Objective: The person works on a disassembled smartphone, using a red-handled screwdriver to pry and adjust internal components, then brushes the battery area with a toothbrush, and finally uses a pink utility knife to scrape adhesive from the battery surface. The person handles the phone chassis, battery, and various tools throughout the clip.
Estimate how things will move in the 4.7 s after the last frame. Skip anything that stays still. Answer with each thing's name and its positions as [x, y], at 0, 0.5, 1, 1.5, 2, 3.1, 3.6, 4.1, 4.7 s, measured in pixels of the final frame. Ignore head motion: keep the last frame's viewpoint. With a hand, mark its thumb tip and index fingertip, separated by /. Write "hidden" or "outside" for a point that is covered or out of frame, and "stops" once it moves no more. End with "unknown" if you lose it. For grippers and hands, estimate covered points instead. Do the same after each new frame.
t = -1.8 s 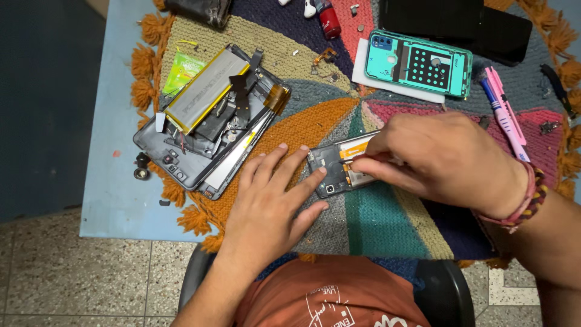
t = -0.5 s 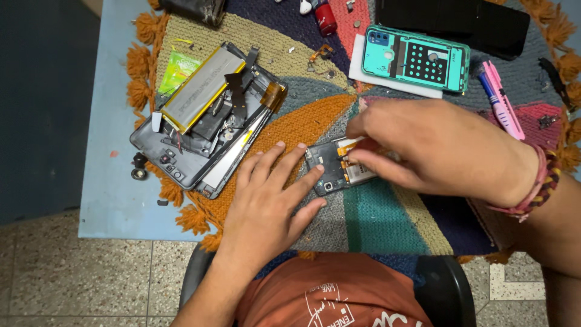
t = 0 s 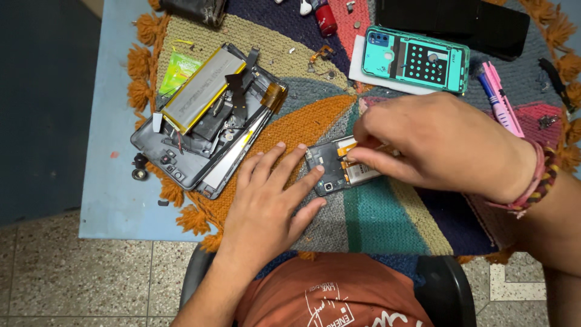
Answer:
red-handled screwdriver: [370, 144] [368, 151] [369, 151] [368, 149] [365, 146] [350, 171] [349, 173] [348, 171] [345, 164]
left hand: [322, 205]/[319, 169] [320, 203]/[318, 169] [319, 201]/[317, 176] [318, 200]/[308, 166] [313, 205]/[319, 189] stops
right hand: [365, 162]/[368, 140] [364, 167]/[361, 149] [367, 170]/[359, 147] [367, 171]/[359, 142] [361, 165]/[359, 145] [348, 190]/[345, 174] [342, 192]/[340, 178] [348, 189]/[340, 173] [343, 181]/[341, 162]

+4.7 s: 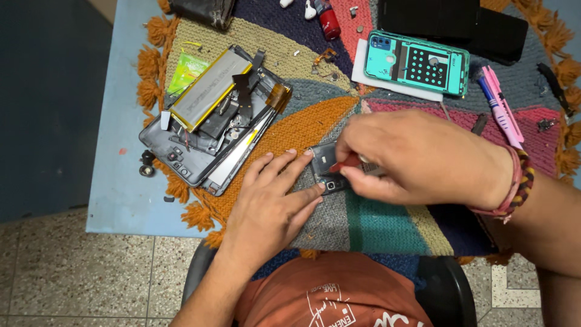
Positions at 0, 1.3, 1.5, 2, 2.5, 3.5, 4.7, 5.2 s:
red-handled screwdriver: [349, 163] [350, 165] [346, 162] [346, 161] [348, 161] [355, 159] [449, 139] [449, 139]
right hand: [347, 179]/[345, 160] [351, 184]/[352, 162] [340, 185]/[336, 152] [339, 184]/[341, 149] [341, 181]/[354, 153] [350, 180]/[353, 155] [469, 108]/[479, 97] [518, 8]/[535, 6]

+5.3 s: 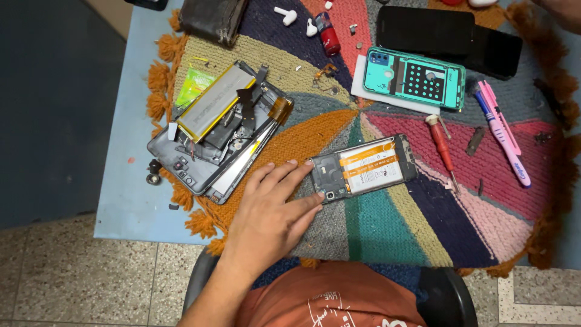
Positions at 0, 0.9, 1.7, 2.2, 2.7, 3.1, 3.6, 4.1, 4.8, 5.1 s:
red-handled screwdriver: [443, 150] [443, 150] [443, 150] [443, 150] [443, 150] [443, 150] [443, 150] [443, 150] [472, 140] [502, 126]
left hand: [315, 212]/[319, 197] [317, 212]/[319, 197] [314, 211]/[318, 197] [315, 211]/[319, 197] [316, 211]/[318, 197] [315, 211]/[318, 197] [316, 211]/[319, 198] [320, 211]/[321, 194] [344, 225]/[346, 200] [420, 264]/[422, 198]
right hand: [514, 18]/[531, 15] [509, 15]/[521, 17] [519, 2]/[521, 14] [518, 5]/[513, 18] [521, 9]/[520, 12] [517, 8]/[510, 28] [536, 17]/[547, 6] [459, 176]/[462, 158] [465, 150]/[471, 115] [515, 123]/[503, 120]

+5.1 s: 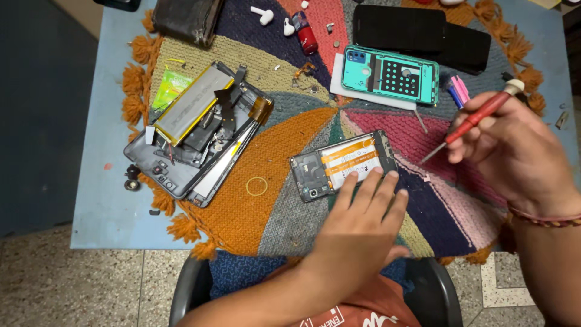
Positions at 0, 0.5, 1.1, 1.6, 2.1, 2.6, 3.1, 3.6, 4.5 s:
red-handled screwdriver: [472, 121] [441, 127] [438, 127] [434, 125] [432, 122] stops
left hand: [402, 257]/[402, 192] [424, 258]/[403, 180] [421, 244]/[401, 180] [407, 268]/[407, 184] [404, 262]/[409, 185] stops
right hand: [484, 118]/[473, 115] [449, 134]/[451, 118] [444, 135]/[446, 121] [432, 141]/[443, 121] [415, 138]/[429, 115] [411, 146]/[431, 119] [423, 142]/[441, 117] [418, 148]/[429, 118] [415, 145]/[436, 120]

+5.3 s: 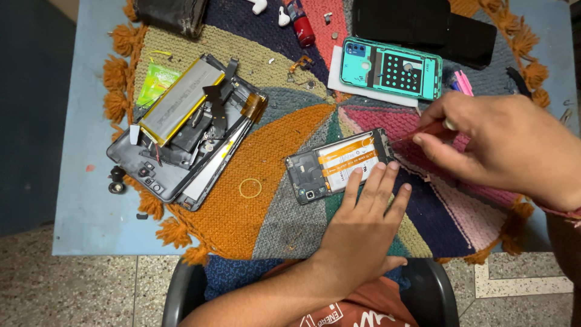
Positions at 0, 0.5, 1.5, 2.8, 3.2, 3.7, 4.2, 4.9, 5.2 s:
red-handled screwdriver: [432, 130] [435, 133] [432, 135] [426, 154] [423, 148] [438, 149] [489, 162] [447, 168] [442, 175]
left hand: [403, 265]/[407, 186] [403, 265]/[407, 186] [403, 266]/[406, 186] [404, 267]/[406, 191] [403, 267]/[405, 189] [402, 266]/[407, 191] [405, 266]/[413, 206] [314, 230]/[307, 196] [313, 228]/[306, 196]
right hand: [421, 146]/[431, 124] [420, 149]/[435, 128] [419, 154]/[427, 123] [425, 171]/[428, 162] [414, 170]/[422, 145] [433, 165]/[436, 124] [478, 164]/[511, 109] [438, 177]/[448, 123] [437, 163]/[442, 123]

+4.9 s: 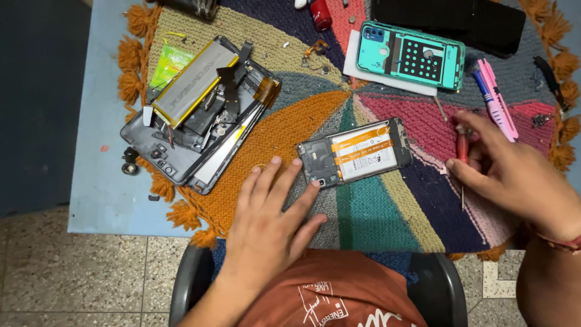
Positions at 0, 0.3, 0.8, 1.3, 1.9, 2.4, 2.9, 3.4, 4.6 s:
small round blue and silver fingerprint sensor: [428, 53] [428, 53] [428, 53] [428, 53] [428, 53] [428, 53] [420, 63] [409, 88] [328, 188]
right hand: [452, 170]/[464, 114] [452, 156]/[459, 114] [444, 68]/[445, 55] [407, 66]/[406, 59] [438, 86]/[448, 82] [449, 111]/[443, 100] [423, 71]/[429, 56] [416, 91]/[414, 84] [342, 195]/[328, 181]

